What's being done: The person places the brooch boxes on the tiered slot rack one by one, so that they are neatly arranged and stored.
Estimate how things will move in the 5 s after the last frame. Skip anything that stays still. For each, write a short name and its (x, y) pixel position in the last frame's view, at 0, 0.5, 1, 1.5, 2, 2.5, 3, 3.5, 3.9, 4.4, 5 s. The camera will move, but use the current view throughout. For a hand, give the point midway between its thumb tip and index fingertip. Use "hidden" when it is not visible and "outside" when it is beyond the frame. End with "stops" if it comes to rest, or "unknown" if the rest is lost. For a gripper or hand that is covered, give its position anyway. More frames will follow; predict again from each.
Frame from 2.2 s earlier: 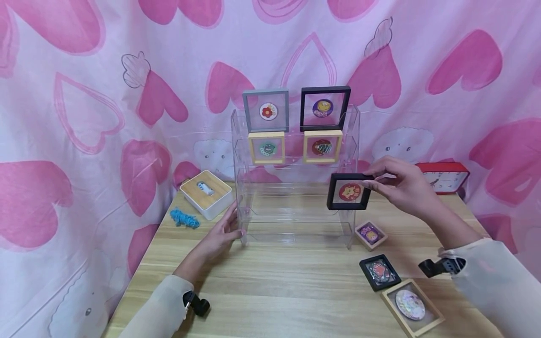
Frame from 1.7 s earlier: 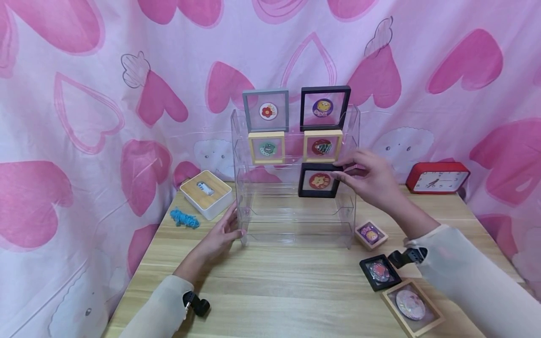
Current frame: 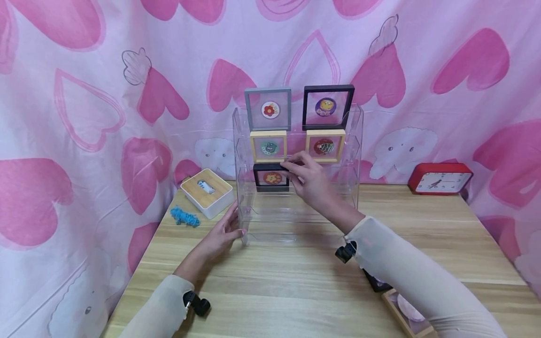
cream frame box with white badge: (410, 310) (410, 310) (410, 310) (410, 310) (410, 310) (410, 310) (410, 310) (414, 309) (417, 307) (418, 298) (386, 243)
right hand: (282, 170) (290, 170) (324, 174) (361, 184) (377, 213) (393, 254) (412, 289) (412, 289) (416, 286) (421, 278) (400, 230)

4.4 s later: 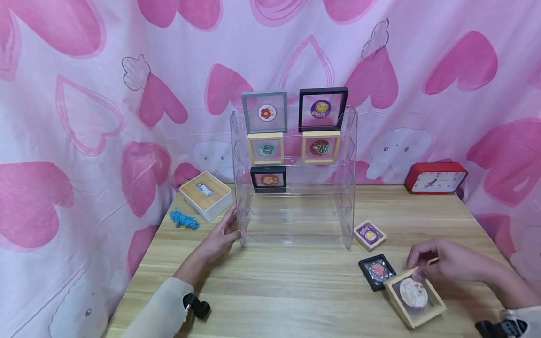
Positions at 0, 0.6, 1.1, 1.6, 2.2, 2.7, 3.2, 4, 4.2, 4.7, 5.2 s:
cream frame box with white badge: (414, 295) (382, 242) (347, 192) (322, 166) (318, 176) stops
small pink frame box with purple badge: (369, 235) (369, 235) (369, 235) (369, 235) (369, 235) (369, 235) (369, 235) (369, 234) (369, 234) (372, 232) (379, 224)
right hand: (418, 275) (396, 228) (368, 186) (343, 162) (332, 171) (337, 170) (366, 176) (366, 224) (366, 225) (370, 222) (383, 213)

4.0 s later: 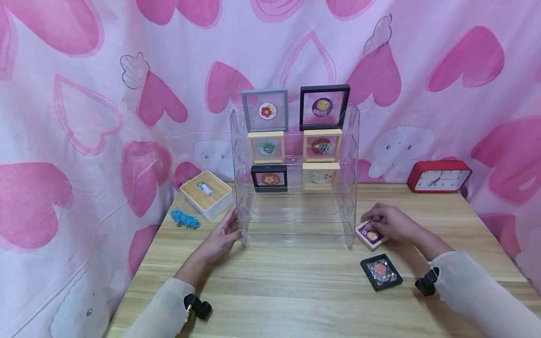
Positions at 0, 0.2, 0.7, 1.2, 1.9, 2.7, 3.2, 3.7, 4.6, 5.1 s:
small pink frame box with purple badge: (371, 234) (371, 234) (374, 231) (382, 223) (352, 210) (318, 205) stops
right hand: (368, 224) (368, 224) (372, 221) (386, 213) (361, 201) (328, 204) (326, 205) (346, 205) (376, 251) (376, 260)

